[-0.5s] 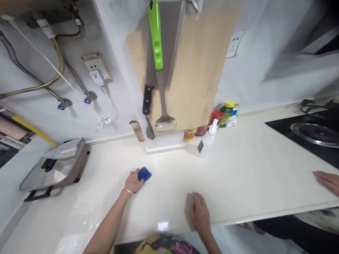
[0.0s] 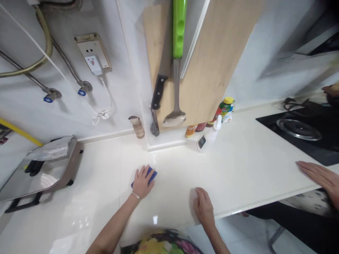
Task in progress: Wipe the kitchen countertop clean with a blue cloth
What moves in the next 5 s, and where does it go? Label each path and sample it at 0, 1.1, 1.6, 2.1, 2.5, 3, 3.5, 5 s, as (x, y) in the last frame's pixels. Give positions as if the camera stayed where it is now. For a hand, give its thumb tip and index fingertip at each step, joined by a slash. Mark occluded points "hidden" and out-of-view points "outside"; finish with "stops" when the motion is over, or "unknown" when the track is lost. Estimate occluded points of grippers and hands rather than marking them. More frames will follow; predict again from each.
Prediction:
blue cleaning cloth: (145, 177) (129, 141) (131, 145) (139, 150) (143, 144) (143, 160) (142, 147) (154, 161)
left hand: (152, 180)/(154, 170) (134, 139)/(135, 136) (136, 145)/(136, 141) (141, 153)/(143, 146) (146, 145)/(145, 140) (145, 167)/(146, 156) (142, 151)/(140, 143) (152, 171)/(158, 160)

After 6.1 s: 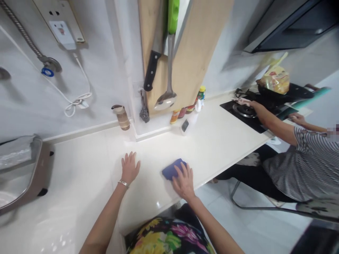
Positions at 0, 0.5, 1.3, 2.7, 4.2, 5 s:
blue cleaning cloth: (174, 170) (173, 170) (180, 170) (180, 171) (176, 148) (140, 164)
left hand: (138, 160)/(136, 153) (129, 160)/(124, 153) (129, 159)/(124, 153) (170, 174)/(174, 167) (127, 170)/(124, 161) (126, 170)/(124, 162)
right hand: (175, 177)/(175, 166) (172, 168)/(176, 163) (189, 158)/(189, 156) (181, 160)/(185, 162) (172, 146)/(176, 138) (139, 168)/(137, 155)

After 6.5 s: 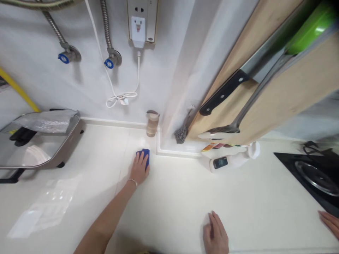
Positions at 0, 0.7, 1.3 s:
blue cleaning cloth: (143, 159) (151, 145) (191, 218)
left hand: (148, 166)/(148, 155) (155, 149)/(155, 142) (190, 237)/(198, 220)

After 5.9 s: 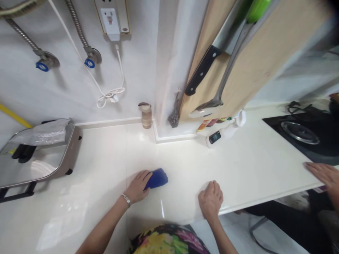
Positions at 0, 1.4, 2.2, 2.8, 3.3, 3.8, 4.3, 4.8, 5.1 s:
blue cleaning cloth: (156, 179) (156, 192) (153, 188) (222, 175) (202, 153) (201, 143) (199, 151) (158, 157) (149, 144)
left hand: (146, 188)/(152, 174) (151, 207)/(156, 199) (143, 180)/(143, 174) (141, 157)/(133, 150) (141, 156)/(133, 150) (140, 156)/(133, 150) (140, 157)/(133, 150) (140, 159)/(133, 152) (140, 160)/(133, 153)
right hand: (205, 191)/(211, 182) (172, 203)/(167, 197) (160, 193)/(154, 183) (226, 180)/(228, 171) (200, 154)/(204, 148) (199, 141)/(200, 136) (196, 150)/(199, 144) (155, 160)/(152, 151) (146, 146)/(143, 140)

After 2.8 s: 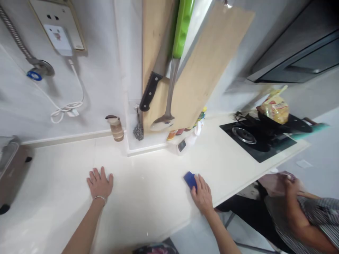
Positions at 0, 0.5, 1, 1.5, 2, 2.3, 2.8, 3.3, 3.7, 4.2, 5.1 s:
blue cleaning cloth: (192, 182) (175, 162) (174, 152) (171, 161) (131, 172) (121, 159) (121, 152) (132, 185) (183, 179) (226, 179) (160, 209)
right hand: (196, 187)/(196, 178) (173, 164)/(176, 157) (171, 151)/(173, 146) (169, 160)/(171, 153) (127, 176)/(125, 166) (118, 162)/(115, 155) (118, 150)/(120, 150) (132, 192)/(128, 180) (184, 186)/(182, 176) (222, 180)/(227, 175) (163, 220)/(157, 205)

